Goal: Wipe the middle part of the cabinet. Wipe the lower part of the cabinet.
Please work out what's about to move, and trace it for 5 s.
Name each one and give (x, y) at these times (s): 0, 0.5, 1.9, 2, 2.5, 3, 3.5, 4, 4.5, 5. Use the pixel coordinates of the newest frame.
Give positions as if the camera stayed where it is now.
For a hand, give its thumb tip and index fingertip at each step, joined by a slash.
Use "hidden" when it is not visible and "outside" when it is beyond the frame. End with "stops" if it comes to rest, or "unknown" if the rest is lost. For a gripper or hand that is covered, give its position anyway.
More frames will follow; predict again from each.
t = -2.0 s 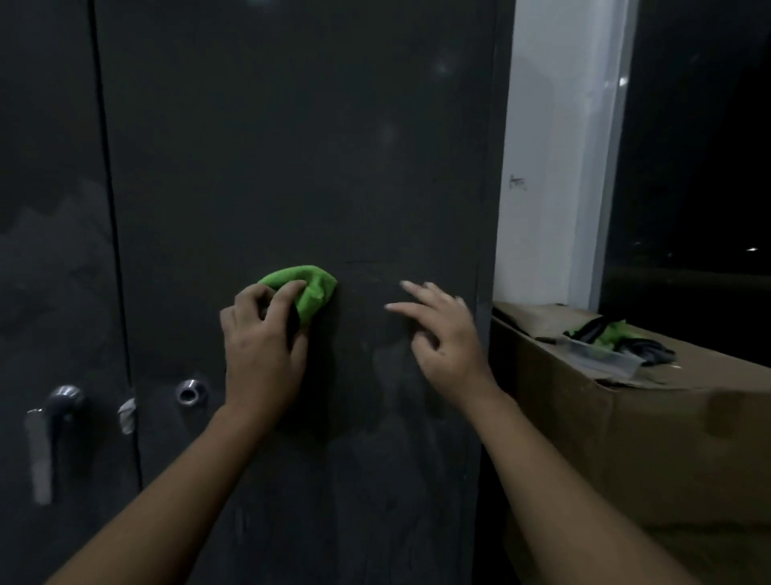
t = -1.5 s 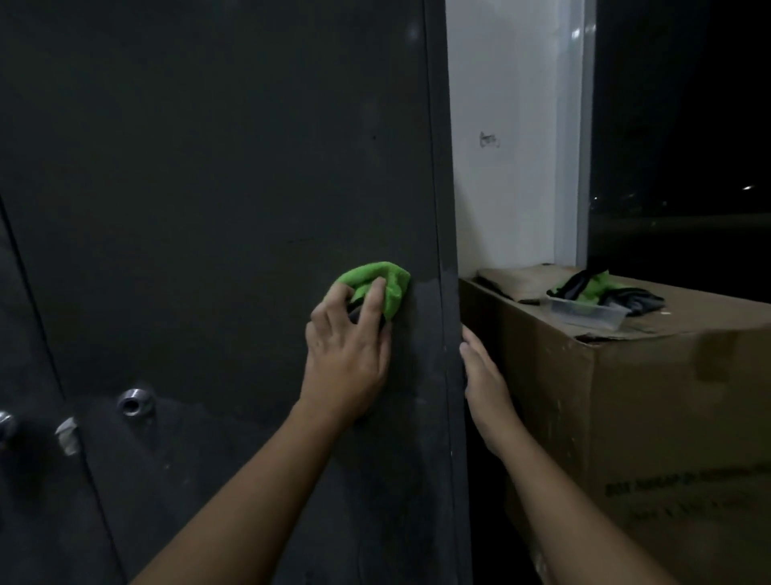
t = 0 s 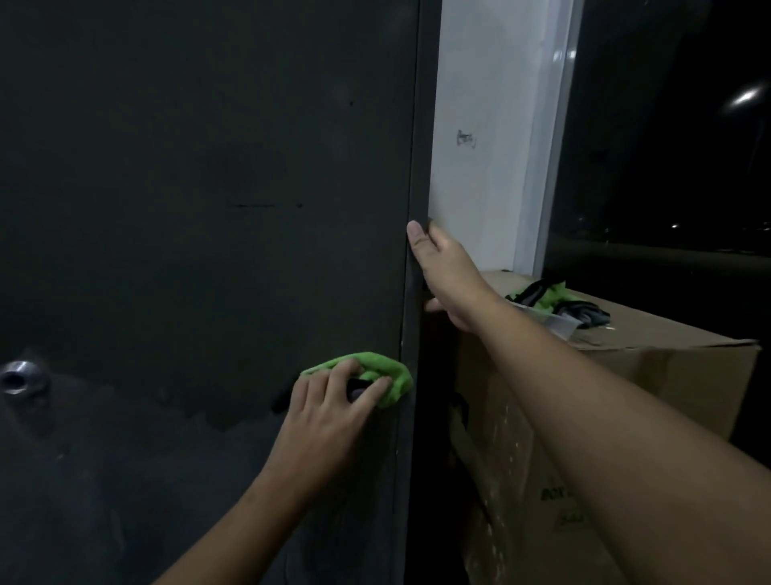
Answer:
green and grey cleaning cloth: (359, 379) (388, 310) (389, 336) (386, 349) (348, 399) (256, 416) (98, 427) (85, 453) (26, 510) (47, 383)
left hand: (352, 426)/(377, 375) (397, 337)/(391, 307) (383, 379)/(396, 342) (375, 397)/(391, 357) (301, 457)/(349, 406) outside outside outside outside outside
right hand: (414, 220)/(410, 218) (422, 304)/(422, 279) (432, 380)/(410, 336) (423, 379)/(416, 331) (313, 443)/(368, 370) (245, 441)/(254, 371) (97, 455)/(45, 427) (98, 486)/(40, 458) (23, 535)/outside (89, 386)/(13, 373)

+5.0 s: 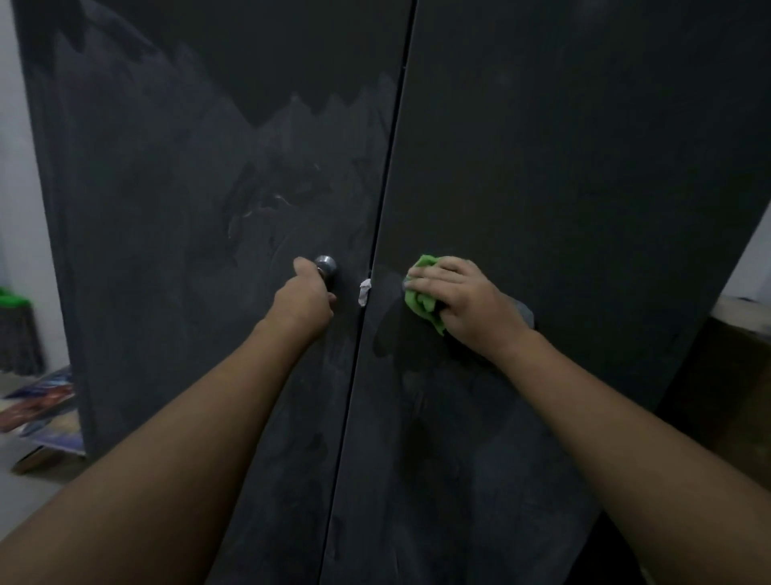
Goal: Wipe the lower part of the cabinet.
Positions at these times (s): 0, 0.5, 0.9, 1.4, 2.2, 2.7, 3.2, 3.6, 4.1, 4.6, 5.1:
green and grey cleaning cloth: (429, 293) (426, 349) (374, 294) (383, 364) (370, 335) (381, 306) (397, 332) (390, 343) (361, 395) (378, 392) (484, 393)
right hand: (451, 302)/(413, 281) (442, 365)/(410, 343) (388, 303)/(375, 266) (391, 367)/(372, 344) (375, 336)/(363, 318) (387, 308)/(376, 293) (393, 345)/(387, 335) (397, 353)/(380, 335) (363, 398)/(353, 385) (366, 411)/(357, 402) (505, 411)/(501, 361)

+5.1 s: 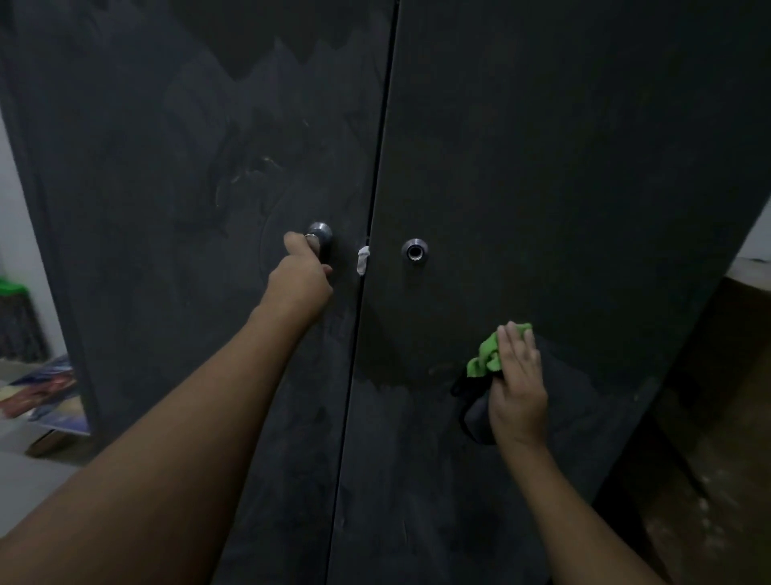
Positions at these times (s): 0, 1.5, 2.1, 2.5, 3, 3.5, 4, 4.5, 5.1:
green and grey cleaning cloth: (489, 361) (612, 390) (569, 403) (489, 433) (475, 404) (450, 398) (411, 330) (425, 411) (380, 446)
left hand: (318, 276)/(304, 248) (490, 360)/(516, 299) (497, 372)/(507, 306) (479, 375)/(504, 316) (434, 388)/(451, 359) (459, 421)/(451, 407) (420, 344)/(393, 330) (429, 435)/(428, 406) (385, 463)/(379, 441)
right hand: (510, 378)/(506, 328) (621, 412)/(634, 366) (560, 419)/(596, 385) (510, 439)/(491, 418) (477, 423)/(467, 380) (461, 434)/(445, 399) (495, 399)/(515, 363) (496, 396)/(520, 363) (476, 396)/(497, 364)

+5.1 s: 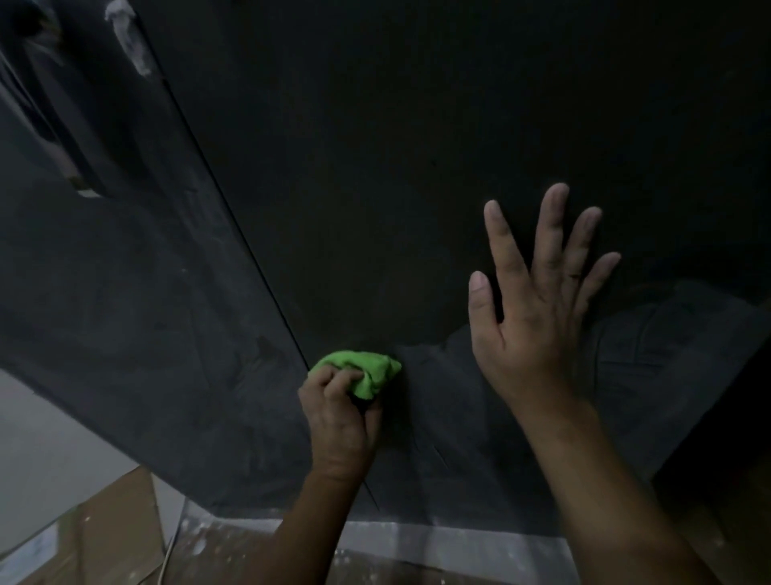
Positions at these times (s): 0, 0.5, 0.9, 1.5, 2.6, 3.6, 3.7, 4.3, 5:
green and grey cleaning cloth: (359, 373) (342, 297) (411, 385) (377, 417) (548, 251) (755, 324) (728, 374) (561, 344) (510, 431)
left hand: (372, 393)/(354, 367) (363, 306)/(325, 287) (411, 410)/(398, 376) (388, 435)/(368, 408) (572, 271)/(530, 237) (761, 347)/(770, 322) (730, 392)/(746, 371) (563, 371)/(559, 336) (501, 461)/(511, 422)
right hand: (482, 271)/(508, 200) (488, 275)/(503, 212) (486, 295)/(497, 237) (467, 319)/(467, 269) outside outside outside outside (618, 327)/(741, 293)

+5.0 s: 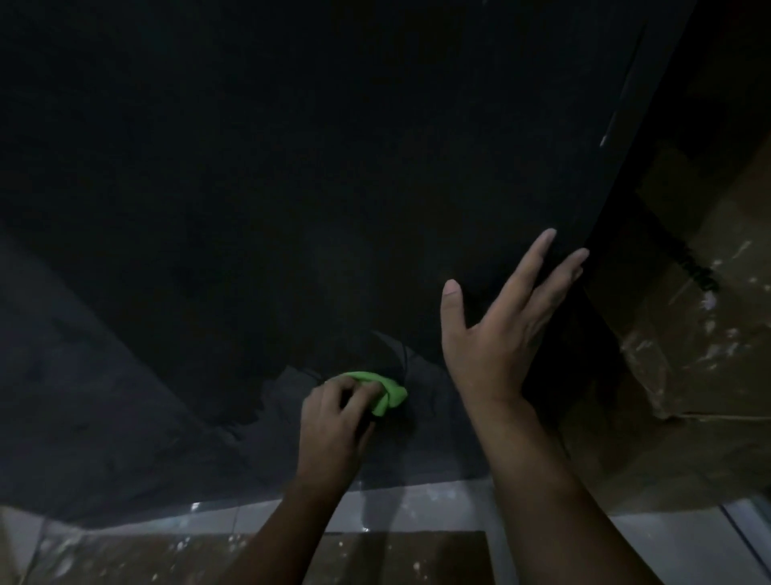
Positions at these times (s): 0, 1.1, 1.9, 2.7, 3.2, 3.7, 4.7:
green and grey cleaning cloth: (376, 392) (244, 392) (261, 406) (254, 447) (276, 456) (314, 416) (415, 408)
left hand: (370, 421)/(373, 383) (254, 412)/(228, 385) (263, 405)/(233, 396) (233, 444)/(228, 446) (257, 458)/(256, 467) (327, 417)/(317, 406) (424, 417)/(404, 404)
right hand: (449, 280)/(545, 243) (326, 328)/(343, 264) (308, 341)/(283, 305) (278, 375)/(236, 331) (279, 380)/(232, 346) (304, 400)/(255, 355) (508, 341)/(548, 311)

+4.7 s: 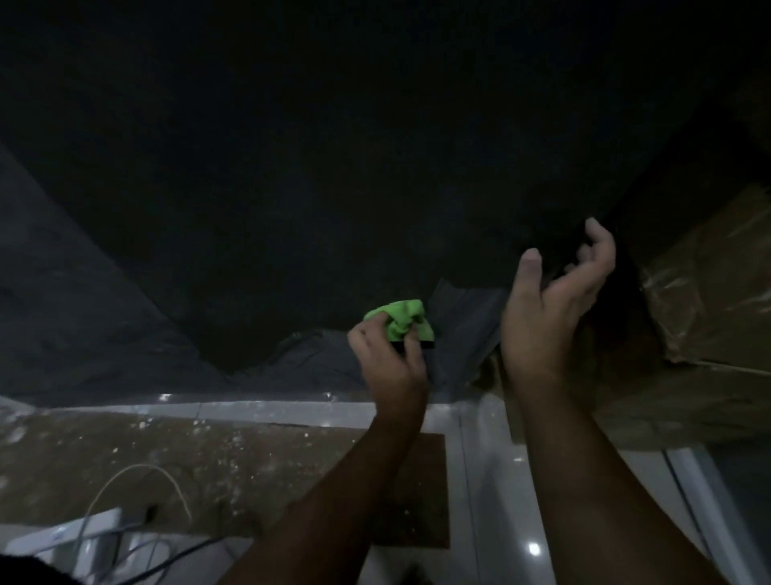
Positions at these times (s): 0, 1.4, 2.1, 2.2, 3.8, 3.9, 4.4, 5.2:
green and grey cleaning cloth: (401, 322) (547, 280) (517, 315) (501, 318) (414, 331) (442, 338) (447, 352) (283, 348)
left hand: (409, 332)/(389, 316) (536, 294)/(536, 275) (501, 382)/(517, 313) (466, 351)/(476, 297) (252, 340)/(281, 281) (257, 334)/(282, 283) (263, 337)/(290, 287) (214, 339)/(255, 284)
right hand: (529, 253)/(586, 222) (577, 290)/(553, 280) (493, 321)/(483, 324) (489, 317)/(484, 324) (420, 339)/(435, 331) (454, 337)/(468, 338) (461, 346)/(465, 342) (287, 347)/(305, 342)

